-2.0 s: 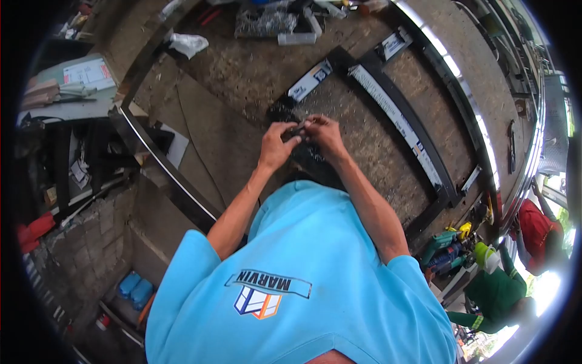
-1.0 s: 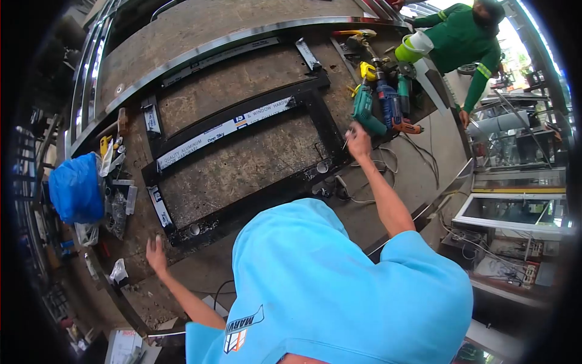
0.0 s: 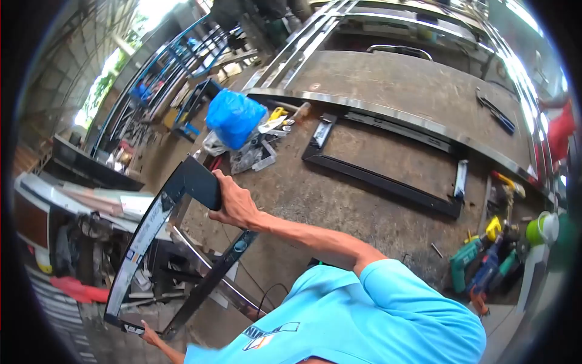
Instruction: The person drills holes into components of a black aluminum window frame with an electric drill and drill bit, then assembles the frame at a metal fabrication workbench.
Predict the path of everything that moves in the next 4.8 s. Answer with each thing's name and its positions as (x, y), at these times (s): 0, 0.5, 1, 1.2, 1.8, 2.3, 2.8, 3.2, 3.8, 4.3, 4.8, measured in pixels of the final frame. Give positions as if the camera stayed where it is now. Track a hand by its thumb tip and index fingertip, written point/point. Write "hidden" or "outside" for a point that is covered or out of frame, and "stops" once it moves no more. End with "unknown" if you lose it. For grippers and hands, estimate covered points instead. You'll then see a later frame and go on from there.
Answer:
black aluminum window frame: (177, 255) (193, 222) (200, 203) (205, 209) (195, 200) stops
black aluminum window frame: (387, 164) (387, 164) (387, 164) (387, 164) (382, 169) (349, 192) (331, 203) (333, 204) (331, 134) hidden hidden
yellow paintbrush with red tip: (509, 184) (509, 184) (509, 184) (509, 184) (509, 184) (509, 184) (509, 184) (509, 184) (509, 184) (511, 182) (473, 204)
left hand: (136, 316)/(132, 322) (149, 266)/(144, 275) (175, 247)/(176, 262) (172, 243)/(169, 257) (316, 180)/(324, 183) (310, 206)/(315, 208) (303, 219)/(310, 222) (305, 214)/(310, 215) (234, 199)/(247, 185) (107, 257)/(110, 211) (106, 324)/(92, 302)
right hand: (214, 212)/(218, 173) (212, 181)/(221, 161) (205, 155)/(208, 148) (231, 155)/(235, 143) (365, 186)/(365, 174) (334, 221)/(330, 205) (329, 237)/(323, 218) (331, 228)/(327, 216) (482, 230)/(482, 227) (500, 178)/(505, 166) (467, 205)/(467, 203)

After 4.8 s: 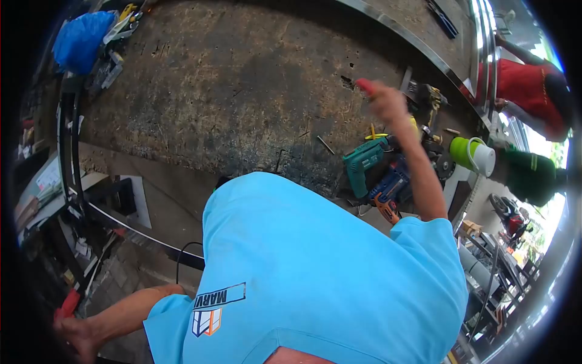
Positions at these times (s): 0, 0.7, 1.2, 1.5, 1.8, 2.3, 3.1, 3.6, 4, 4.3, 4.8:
black aluminum window frame: hidden hidden hidden hidden hidden hidden hidden hidden (44, 88) hidden (45, 76)
yellow paintbrush with red tip: (382, 96) (394, 89) (341, 135) (269, 179) (293, 176) (253, 143) (204, 145) (206, 88) (219, 17) (149, 60) (110, 132)
right hand: (370, 97)/(371, 93) (388, 85)/(389, 90) (325, 143)/(330, 133) (267, 189)/(264, 180) (277, 188)/(276, 178) (251, 166)/(245, 155) (218, 154)/(214, 151) (184, 109)/(187, 103) (175, 34)/(172, 28) (116, 80)/(115, 75) (94, 146)/(89, 142)

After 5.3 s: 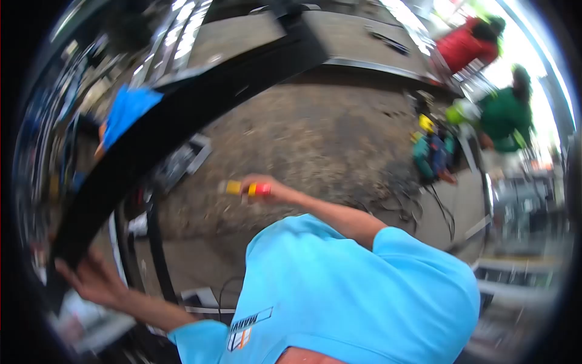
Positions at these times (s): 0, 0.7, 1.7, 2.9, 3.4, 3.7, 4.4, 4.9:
black aluminum window frame: (173, 105) (262, 130) (316, 167) (310, 165) stops
yellow paintbrush with red tip: (244, 188) (334, 183) (354, 90) stops
left hand: (65, 269)/(52, 237) (233, 174)/(225, 154) (287, 198)/(288, 193) (323, 124)/(316, 106) (326, 136)/(323, 115) stops
right hand: (253, 199)/(249, 192) (375, 187)/(362, 182) (401, 148)/(407, 146) (398, 270)/(417, 278) (380, 278)/(402, 284) (380, 277)/(402, 284) (382, 275)/(403, 280) (379, 264)/(400, 264)

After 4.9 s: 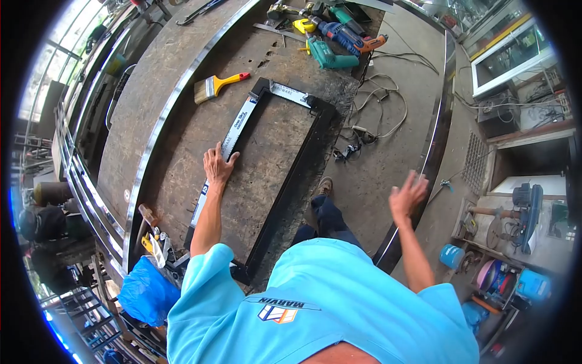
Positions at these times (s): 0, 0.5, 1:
black aluminum window frame: (259, 173) (259, 167) (246, 151)
left hand: (235, 153)/(219, 143) (233, 153)/(216, 147) (222, 138)/(208, 129)
right hand: (394, 189)/(410, 172) (290, 175)/(286, 172) (278, 153)/(275, 150)

